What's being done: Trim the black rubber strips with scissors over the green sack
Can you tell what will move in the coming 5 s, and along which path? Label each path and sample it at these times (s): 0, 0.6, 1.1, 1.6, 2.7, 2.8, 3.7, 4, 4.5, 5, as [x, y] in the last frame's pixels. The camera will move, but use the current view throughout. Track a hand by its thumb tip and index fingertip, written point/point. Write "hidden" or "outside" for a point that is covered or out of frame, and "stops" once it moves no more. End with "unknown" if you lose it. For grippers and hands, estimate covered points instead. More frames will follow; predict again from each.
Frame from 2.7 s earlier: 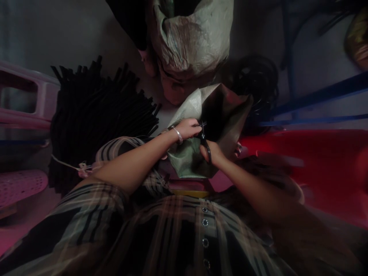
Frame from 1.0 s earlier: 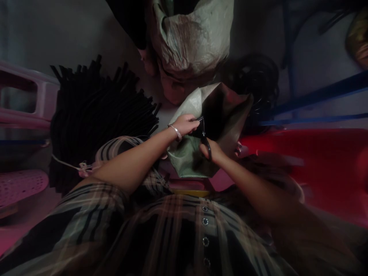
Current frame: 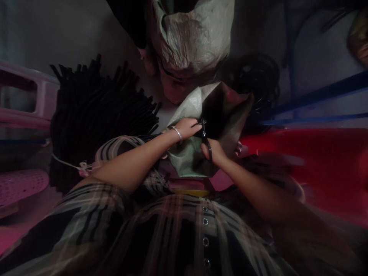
left hand: [202, 126]/[197, 131] [201, 125]/[197, 130] [198, 127]/[196, 129] [196, 127]/[193, 128] [201, 127]/[199, 131] [201, 127]/[198, 131] [198, 129]/[197, 131] [196, 130]/[195, 130] [197, 125]/[197, 126] [200, 130]/[198, 131]

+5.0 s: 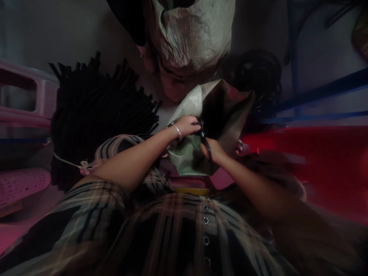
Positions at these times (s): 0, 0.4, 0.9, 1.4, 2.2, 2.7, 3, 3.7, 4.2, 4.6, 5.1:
black-handled scissors: [204, 140] [204, 139] [204, 139] [208, 135] [204, 138] [203, 140] [203, 139] [206, 141] [209, 135] [209, 129] [209, 128]
handful of black rubber strips: [196, 123] [195, 123] [196, 127] [196, 129] [196, 123] [196, 126] [196, 124] [196, 130] [202, 124] [199, 110] [198, 114]
left hand: [200, 129]/[198, 130] [198, 127]/[197, 128] [200, 131]/[199, 132] [200, 132]/[197, 132] [199, 127]/[198, 128] [200, 130]/[199, 131] [200, 129]/[199, 130] [199, 133]/[195, 136] [203, 124]/[200, 126] [200, 112]/[199, 115] [199, 115]/[200, 118]
right hand: [202, 147]/[203, 149] [203, 148]/[204, 152] [202, 145]/[204, 149] [205, 142]/[207, 146] [201, 145]/[202, 146] [201, 147]/[202, 147] [202, 147]/[204, 150] [203, 147]/[202, 150] [205, 137]/[204, 142] [203, 136]/[200, 134] [204, 133]/[201, 131]

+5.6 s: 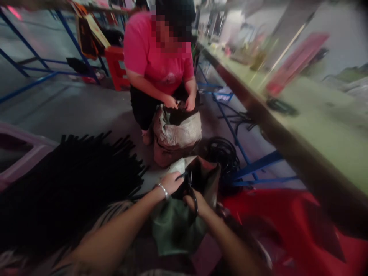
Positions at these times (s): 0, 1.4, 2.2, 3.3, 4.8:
black-handled scissors: [191, 192] [193, 195] [187, 202] [188, 213] [192, 203]
handful of black rubber strips: [181, 176] [184, 182] [182, 185] [181, 193] [182, 187]
left hand: [182, 178]/[182, 181] [188, 184]/[187, 188] [185, 188]/[182, 192] [184, 197]/[181, 201] [186, 188]/[185, 190]
right hand: [186, 198]/[184, 196] [187, 200]/[185, 196] [184, 211]/[183, 215] [184, 219]/[185, 226] [189, 211]/[188, 215]

